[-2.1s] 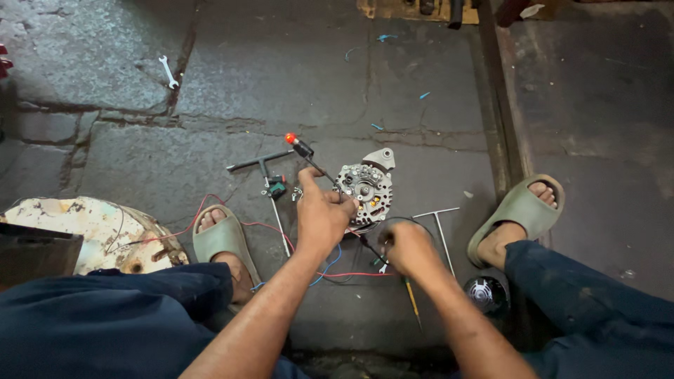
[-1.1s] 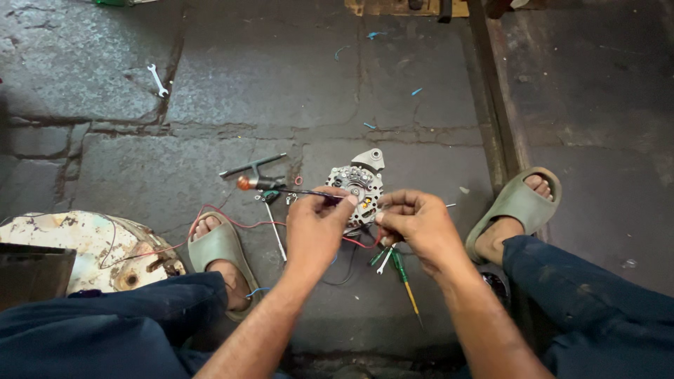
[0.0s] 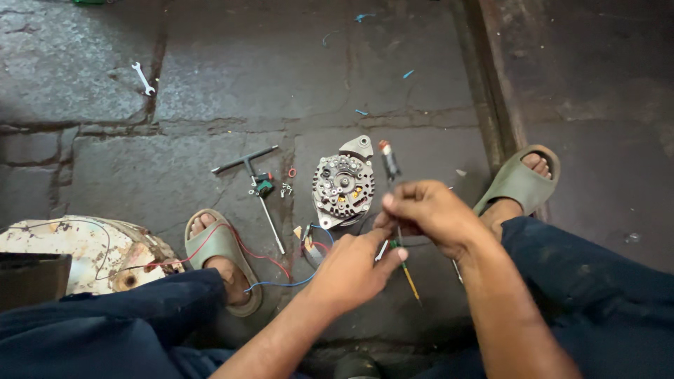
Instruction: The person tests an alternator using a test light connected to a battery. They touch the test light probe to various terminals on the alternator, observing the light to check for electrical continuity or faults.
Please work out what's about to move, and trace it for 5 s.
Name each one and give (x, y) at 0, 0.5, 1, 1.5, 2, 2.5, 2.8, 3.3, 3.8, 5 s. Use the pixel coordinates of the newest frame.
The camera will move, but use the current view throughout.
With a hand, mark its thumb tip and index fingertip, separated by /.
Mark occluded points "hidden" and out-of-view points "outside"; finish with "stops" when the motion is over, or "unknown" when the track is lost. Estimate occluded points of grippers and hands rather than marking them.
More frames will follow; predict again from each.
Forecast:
test light with amber bulb and black lead: (392, 181) (419, 157) (453, 144) (419, 154) (447, 146) (443, 147) (440, 148) (438, 149) (427, 156) (395, 181)
thin red wire: (240, 242) (246, 239) (212, 238) (191, 240) (189, 226) (174, 219) (169, 216) (169, 219) (184, 225) (200, 232)
left hand: (403, 253)/(392, 240) (336, 252)/(335, 236) (303, 234)/(303, 229) (285, 217)/(282, 214) (286, 216)/(282, 212) (284, 211)/(284, 209) (285, 212)/(285, 208) (311, 198)/(300, 197) (324, 202)/(320, 197) (317, 210)/(319, 209)
right hand: (386, 199)/(384, 210) (424, 170)/(411, 179) (470, 176)/(453, 175) (413, 185)/(407, 180) (419, 169)/(421, 168) (413, 181)/(420, 170) (407, 183)/(416, 172) (405, 186)/(412, 174) (393, 196)/(401, 185) (373, 188)/(374, 179)

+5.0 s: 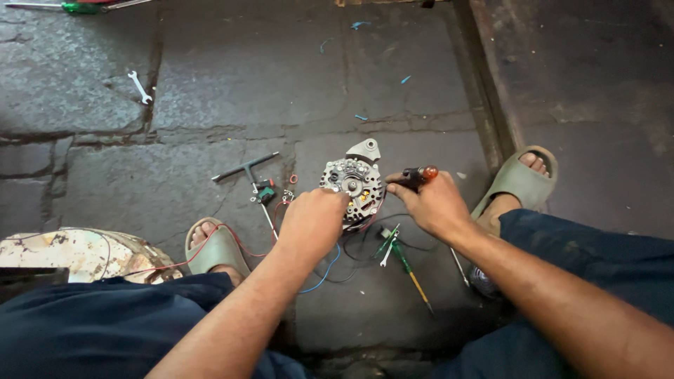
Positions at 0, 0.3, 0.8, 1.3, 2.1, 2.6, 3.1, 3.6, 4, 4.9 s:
test light with amber bulb and black lead: (411, 179) (407, 180) (409, 184) (441, 175) (434, 170) (434, 168) (431, 166) (433, 167) (486, 134) (455, 149)
thin red wire: (230, 230) (227, 230) (228, 230) (226, 226) (226, 225) (225, 227) (228, 228) (227, 227) (188, 253) (197, 210)
left hand: (335, 210)/(337, 209) (334, 212)/(336, 211) (337, 212)/(337, 211) (343, 208)/(342, 206) (343, 198)/(343, 209) (344, 201)/(344, 210) (344, 201)/(344, 210) (343, 202)/(342, 212) (295, 149)/(290, 162) (326, 204)/(315, 206)
right hand: (390, 186)/(389, 178) (394, 188)/(391, 180) (385, 191)/(386, 185) (395, 179)/(390, 185) (391, 171)/(385, 175) (391, 171)/(386, 176) (389, 172)/(385, 176) (391, 169)/(387, 174) (435, 143)/(429, 148) (408, 162)/(406, 168)

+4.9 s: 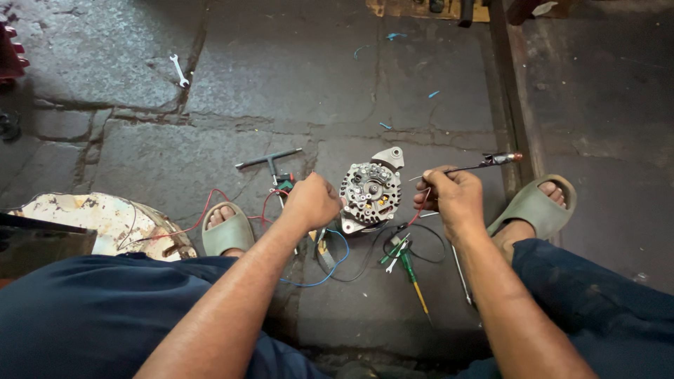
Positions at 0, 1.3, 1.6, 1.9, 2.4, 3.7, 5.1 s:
test light with amber bulb and black lead: (479, 165) (435, 181) (434, 180) (430, 180) (430, 179) (455, 185) hidden
thin red wire: (219, 192) (223, 193) (224, 193) (224, 192) (224, 191) (195, 204) (166, 159)
left hand: (343, 203)/(332, 204) (364, 205)/(355, 208) (365, 205)/(360, 212) (363, 204)/(359, 215) (362, 201)/(350, 209) (317, 120)/(295, 122) outside
right hand: (430, 173)/(427, 178) (389, 191)/(384, 195) (387, 190)/(384, 196) (385, 191)/(382, 198) (384, 190)/(381, 197) (412, 176)/(405, 181) (317, 124)/(317, 132)

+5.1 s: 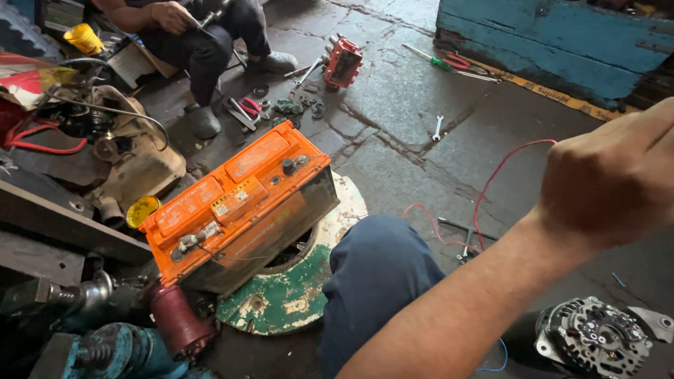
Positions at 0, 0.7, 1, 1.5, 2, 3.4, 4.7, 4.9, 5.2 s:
thin red wire: (480, 200) (503, 228) (467, 249) (445, 250) (452, 255) (446, 250) (426, 246) (428, 245) (433, 246)
left hand: outside/(666, 130) outside (649, 315)/(615, 318) (566, 329)/(552, 336) (570, 331)/(553, 334) (566, 330)/(546, 322) (520, 309)/(507, 303) (524, 311)/(510, 307) (527, 313)/(517, 301)
right hand: (560, 232)/(553, 238) outside outside (666, 359)/(651, 356) (645, 354)/(630, 353) (623, 336)/(607, 336) (611, 349)/(601, 349) (631, 353)/(624, 352) (636, 352)/(627, 352)

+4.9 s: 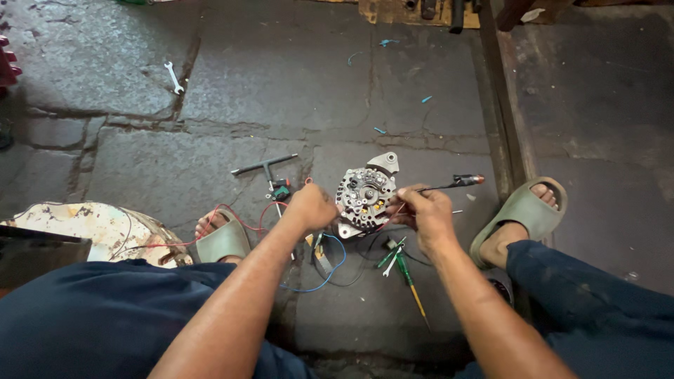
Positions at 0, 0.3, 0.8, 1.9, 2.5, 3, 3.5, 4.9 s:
test light with amber bulb and black lead: (451, 185) (451, 183) (421, 185) (422, 185) (423, 193) (421, 197) (420, 198) (429, 195)
right hand: (403, 191)/(400, 194) (405, 189)/(402, 192) (375, 201)/(373, 202) (374, 200)/(372, 202) (377, 200)/(373, 200) (373, 202)/(370, 202) (372, 203)/(368, 205) (384, 202)/(380, 206)

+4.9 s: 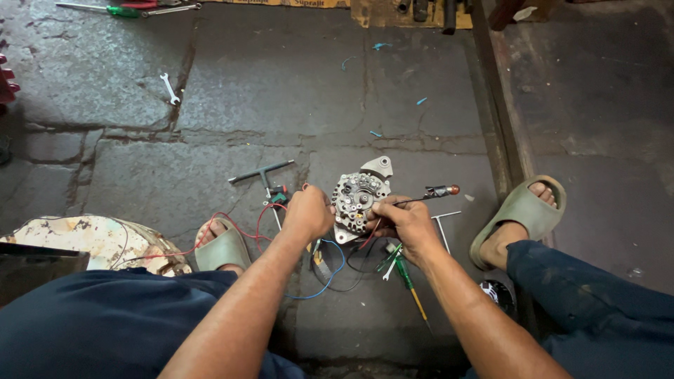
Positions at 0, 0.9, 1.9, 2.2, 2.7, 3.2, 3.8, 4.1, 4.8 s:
left hand: (332, 209)/(326, 207) (312, 197)/(308, 200) (324, 206)/(318, 202) (328, 206)/(321, 205) stops

